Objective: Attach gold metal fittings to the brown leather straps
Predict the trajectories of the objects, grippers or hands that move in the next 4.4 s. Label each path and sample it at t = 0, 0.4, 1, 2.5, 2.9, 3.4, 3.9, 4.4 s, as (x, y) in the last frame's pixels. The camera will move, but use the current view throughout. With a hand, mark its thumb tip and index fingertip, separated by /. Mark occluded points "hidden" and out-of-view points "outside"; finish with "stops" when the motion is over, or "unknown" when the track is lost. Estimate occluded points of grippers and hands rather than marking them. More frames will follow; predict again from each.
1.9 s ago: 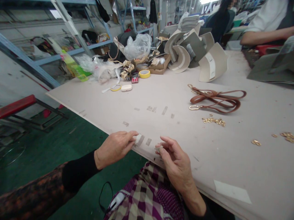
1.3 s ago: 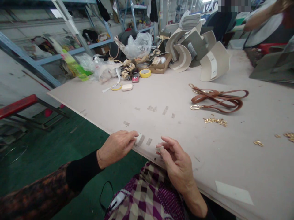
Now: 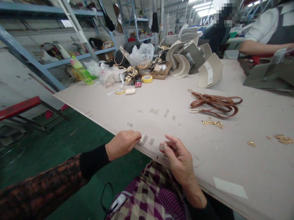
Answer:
crumpled wad of tape: (163, 146) (165, 145) (174, 142) (171, 144) stops
left hand: (139, 138)/(138, 141) (141, 141)/(139, 142) (156, 153)/(155, 153) (157, 153)/(157, 155) (158, 152)/(159, 154) (156, 151)/(157, 154) (159, 150)/(158, 153) (159, 153)/(159, 154)
right hand: (165, 145)/(165, 137) (169, 144)/(169, 136) (177, 141)/(178, 132) (174, 143)/(175, 134) stops

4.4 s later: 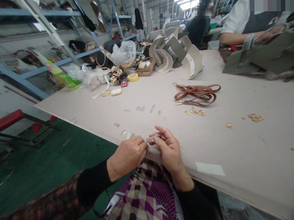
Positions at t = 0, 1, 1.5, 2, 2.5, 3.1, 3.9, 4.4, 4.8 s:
crumpled wad of tape: (153, 139) (152, 138) (153, 138) (152, 138) (152, 138) (153, 134) (152, 136) (152, 137) (158, 136)
small grey tape strip: (147, 142) (146, 142) (145, 144) (147, 143) (142, 139) (145, 135) (149, 135) (150, 137) hidden
left hand: (145, 148)/(145, 150) (143, 144)/(144, 147) (141, 146)/(142, 146) (144, 145)/(145, 148) (140, 136)/(139, 140) (143, 136)/(144, 135) (146, 136)/(149, 134) (147, 139)/(152, 138) (148, 143)/(151, 142)

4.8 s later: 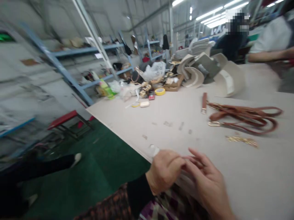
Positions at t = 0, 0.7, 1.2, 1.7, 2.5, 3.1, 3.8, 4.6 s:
crumpled wad of tape: (194, 160) (212, 162) outside outside outside outside outside outside
left hand: (181, 165)/(185, 165) (169, 164)/(173, 164) (222, 198)/(227, 205) outside outside outside outside outside
right hand: (186, 160)/(188, 151) (220, 165)/(222, 160) outside outside outside outside outside outside

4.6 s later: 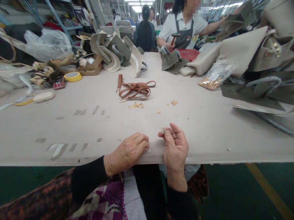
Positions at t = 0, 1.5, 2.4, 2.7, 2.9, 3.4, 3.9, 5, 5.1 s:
crumpled wad of tape: (164, 131) (163, 131) (124, 163) (119, 166) (125, 166) (130, 167) (168, 147) (166, 139) (167, 139)
larger piece of white masking tape: (143, 150) (120, 162) (126, 166) (122, 170) (122, 171) (131, 165) (171, 144) (167, 136) (168, 136)
left hand: (147, 147)/(147, 151) (111, 166)/(115, 171) (113, 179)/(109, 177) (111, 170)/(109, 169) (112, 171)/(109, 159) (114, 165)/(115, 160) (127, 158)/(133, 153) (132, 159)/(129, 166) (130, 157)/(130, 163)
right hand: (167, 132)/(170, 125) (166, 131)/(169, 125) (127, 161)/(132, 150) (124, 168)/(128, 155) (128, 171)/(135, 153) (130, 170)/(134, 163) (170, 147)/(175, 141) (166, 139)/(173, 133) (167, 139)/(173, 133)

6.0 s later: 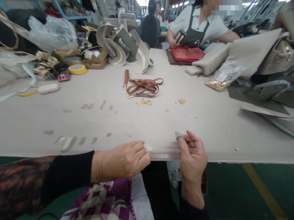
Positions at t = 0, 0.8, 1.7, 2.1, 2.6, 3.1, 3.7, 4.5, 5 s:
crumpled wad of tape: (179, 137) (180, 137) (175, 142) (177, 139) stops
larger piece of white masking tape: (179, 134) (179, 135) (174, 140) (176, 137) stops
left hand: (146, 159)/(142, 164) (138, 147)/(143, 152) (137, 150)/(140, 159) (135, 149)/(141, 155) (141, 143)/(142, 148) (144, 139)/(146, 142) (148, 135)/(147, 138) (141, 145)/(145, 139) (149, 142)/(148, 145)

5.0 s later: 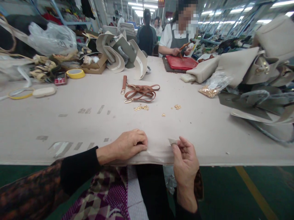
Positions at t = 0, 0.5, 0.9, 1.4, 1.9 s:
crumpled wad of tape: (174, 143) (174, 143) (174, 143) (174, 142) (165, 149)
larger piece of white masking tape: (173, 141) (173, 141) (173, 141) (174, 140) (166, 147)
smaller piece of white masking tape: (147, 151) (148, 147) (148, 147) (148, 137) (151, 153)
left hand: (146, 147)/(145, 150) (146, 143)/(145, 145) (147, 142)/(146, 144) (148, 131)/(148, 132) (150, 150)/(150, 149)
right hand: (175, 144)/(179, 139) (174, 144)/(179, 139) (174, 143)/(179, 138) (175, 145)/(179, 138) (165, 152)/(171, 144)

